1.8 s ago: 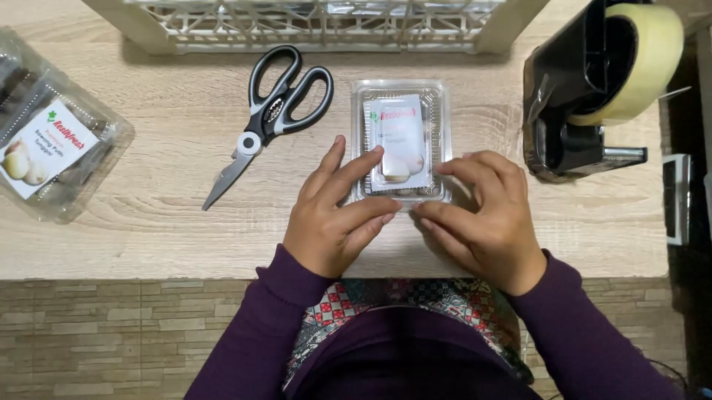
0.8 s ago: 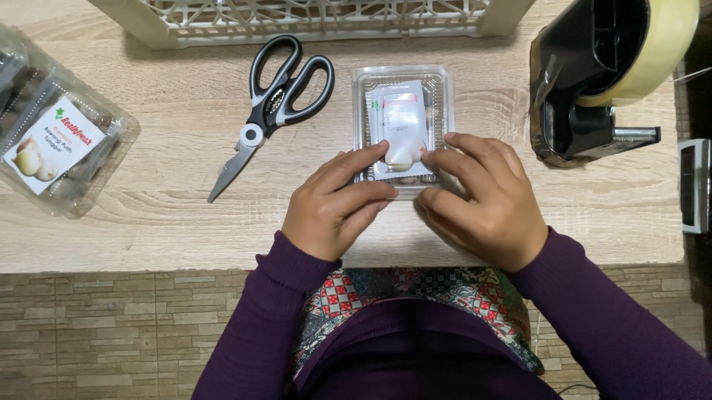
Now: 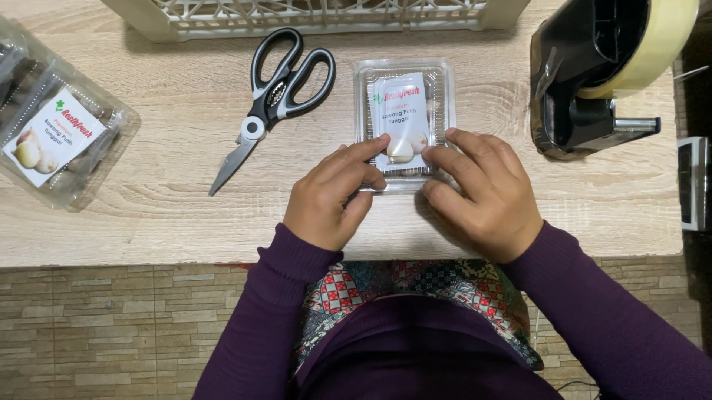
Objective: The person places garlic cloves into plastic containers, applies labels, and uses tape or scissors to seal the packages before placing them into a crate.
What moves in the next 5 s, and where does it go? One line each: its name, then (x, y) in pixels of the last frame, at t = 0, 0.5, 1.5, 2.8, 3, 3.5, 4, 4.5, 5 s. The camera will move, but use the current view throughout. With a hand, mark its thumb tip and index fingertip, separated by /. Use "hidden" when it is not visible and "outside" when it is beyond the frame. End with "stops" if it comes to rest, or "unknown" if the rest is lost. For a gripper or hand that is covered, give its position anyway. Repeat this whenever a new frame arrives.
clear labeled garlic container: (404, 123) (400, 125) (403, 123) (403, 123) (403, 123) (404, 115) (411, 130) (429, 154) (425, 150)
black and gray scissors: (265, 109) (265, 109) (265, 109) (546, 182) (536, 190) (528, 193) (507, 271) (494, 248) (497, 251)
left hand: (363, 187)/(378, 189) (367, 182)/(378, 194) (299, 134)/(230, 81) (433, 197)/(450, 203) (443, 182)/(450, 193) (445, 161)/(450, 168) (456, 173)/(454, 202) (473, 189)/(472, 251) (474, 188)/(474, 249)
right hand: (424, 178)/(436, 187) (384, 186)/(397, 195) (457, 188)/(456, 186) (535, 222)/(574, 168) (530, 229)/(566, 170) (529, 231)/(558, 175) (560, 325)/(489, 263) (520, 289)/(476, 269) (524, 295)/(478, 272)

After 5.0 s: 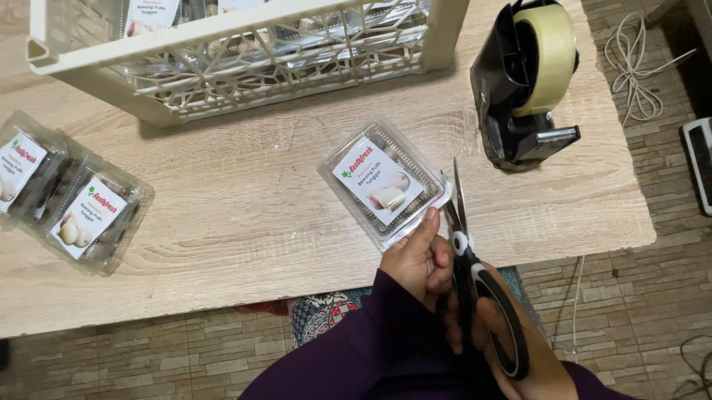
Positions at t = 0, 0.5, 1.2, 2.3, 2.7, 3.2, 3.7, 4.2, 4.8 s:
clear labeled garlic container: (383, 180) (378, 182) (380, 183) (383, 181) (385, 181) (384, 180) (388, 182) (384, 184) (356, 193)
black and gray scissors: (465, 261) (472, 274) (467, 249) (465, 242) (465, 242) (465, 239) (468, 239) (466, 243) (481, 239)
left hand: (434, 207)/(441, 261) (427, 205)/(443, 259) (430, 204)/(441, 266) (435, 205)/(439, 268) (435, 207)/(462, 207) (406, 225)/(437, 214) (416, 227)/(443, 213) (408, 231)/(439, 222) (340, 252)/(364, 252)
right hand: (481, 298)/(447, 282) (491, 315)/(459, 294) (476, 277)/(456, 272) (473, 266)/(452, 275) (474, 265)/(450, 268) (476, 261)/(447, 245) (475, 262)/(454, 263) (476, 266)/(460, 274) (495, 267)/(467, 246)

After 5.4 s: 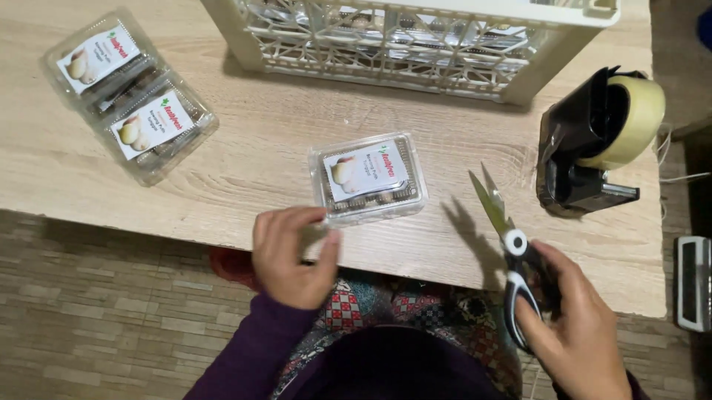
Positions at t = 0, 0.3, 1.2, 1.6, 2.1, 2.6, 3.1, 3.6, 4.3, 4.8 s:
clear labeled garlic container: (368, 178) (362, 180) (333, 176) (339, 173) (334, 166) (329, 176) (246, 166) (135, 110) stops
black and gray scissors: (521, 258) (506, 227) (494, 191) (494, 191) (494, 191) (494, 191) (494, 191) (494, 191) (442, 208) (455, 221)
left hand: (336, 231)/(324, 215) (357, 212)/(374, 186) (362, 235)/(351, 234) (301, 196)/(286, 165) (283, 200)/(271, 169) (280, 190)/(280, 170) (198, 175)/(193, 180) (90, 152)/(74, 153) (422, 167)/(411, 167) (268, 200)/(277, 196)
right hand: (520, 299)/(538, 245) (508, 260)/(525, 214) (411, 262)/(399, 247) (376, 225)/(382, 229) (381, 216)/(381, 216) (378, 221)/(383, 229) (380, 217)/(379, 200) (421, 271)/(423, 256) (465, 266)/(462, 236) (470, 264)/(477, 220)

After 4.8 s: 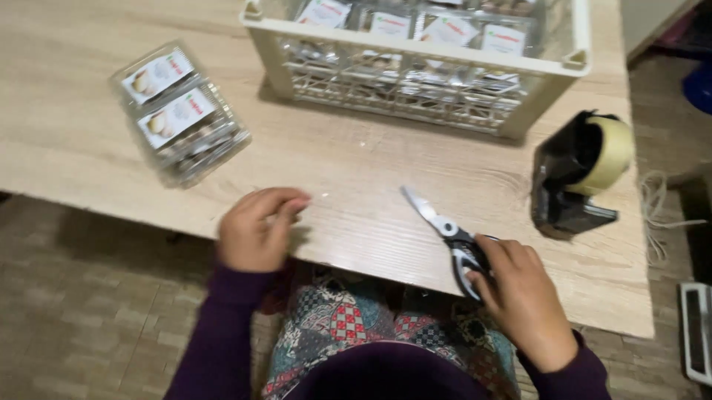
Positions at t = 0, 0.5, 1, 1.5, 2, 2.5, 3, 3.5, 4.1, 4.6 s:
black and gray scissors: (457, 238) (588, 275) (634, 190) (598, 154) stops
clear garlic container with crooked label: (447, 34) (447, 34) (447, 34) (447, 34) (444, 35) (455, 11) (453, 171) (449, 208) (435, 216) (431, 217)
left hand: (298, 202)/(305, 200) (154, 270)/(134, 282) (190, 246)/(188, 256) (458, 182)/(439, 184) (430, 125)/(428, 129) (421, 116)/(420, 123) (366, 58)/(383, 78) (398, 88)/(406, 106) (431, 252)/(414, 170) (427, 255)/(414, 177)
right hand: (470, 277)/(477, 236) (581, 289)/(598, 257) (625, 221)/(623, 185) outside/(709, 52) (433, 16)/(448, 12) outside (478, 133)/(487, 123) (523, 236)/(534, 217) (507, 240)/(504, 218) (487, 250)/(497, 224)

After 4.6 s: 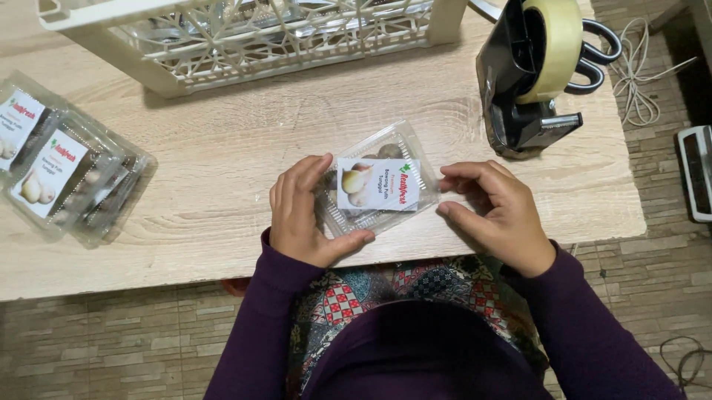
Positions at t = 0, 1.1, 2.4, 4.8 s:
clear garlic container with crooked label: (375, 184) (370, 184) (362, 193) (362, 168)
left hand: (374, 236)/(327, 157) (347, 246)/(331, 236) (347, 246)/(323, 223) (302, 209)/(303, 214)
right hand: (438, 207)/(441, 175) (460, 188)/(457, 189) (637, 120)/(618, 132) unknown

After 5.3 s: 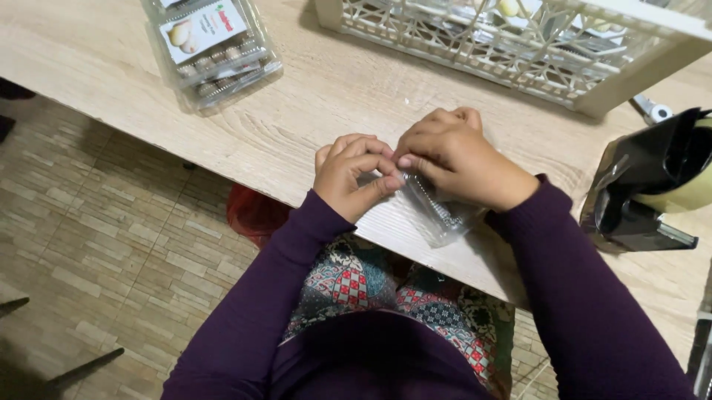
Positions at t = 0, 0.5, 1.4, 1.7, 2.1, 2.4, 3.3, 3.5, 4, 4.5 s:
clear garlic container with crooked label: (451, 189) (454, 189) (462, 181) (470, 174) (467, 173) (466, 173) (486, 172) (486, 172) (493, 184) (491, 184)
strip of clear tape: (398, 172) (401, 171) (400, 192) (393, 213) (393, 228) (404, 231) (420, 296) hidden hidden hidden
left hand: (403, 183)/(395, 184) (404, 180)/(394, 184) (384, 188)/(379, 198) (367, 224)/(360, 233) (369, 262)/(362, 268) (402, 286)/(388, 286) (410, 310)/(405, 288) (420, 253)/(417, 203) (438, 234)/(440, 212) (458, 216)/(501, 190)
right hand: (400, 165)/(396, 166) (406, 168)/(411, 173) (429, 130)/(433, 138) (437, 119)/(440, 130) (436, 117)/(438, 130) (435, 120)/(435, 135) (433, 287)/(425, 287) (505, 267)/(496, 259) (442, 229)/(446, 215) (463, 236)/(465, 239)

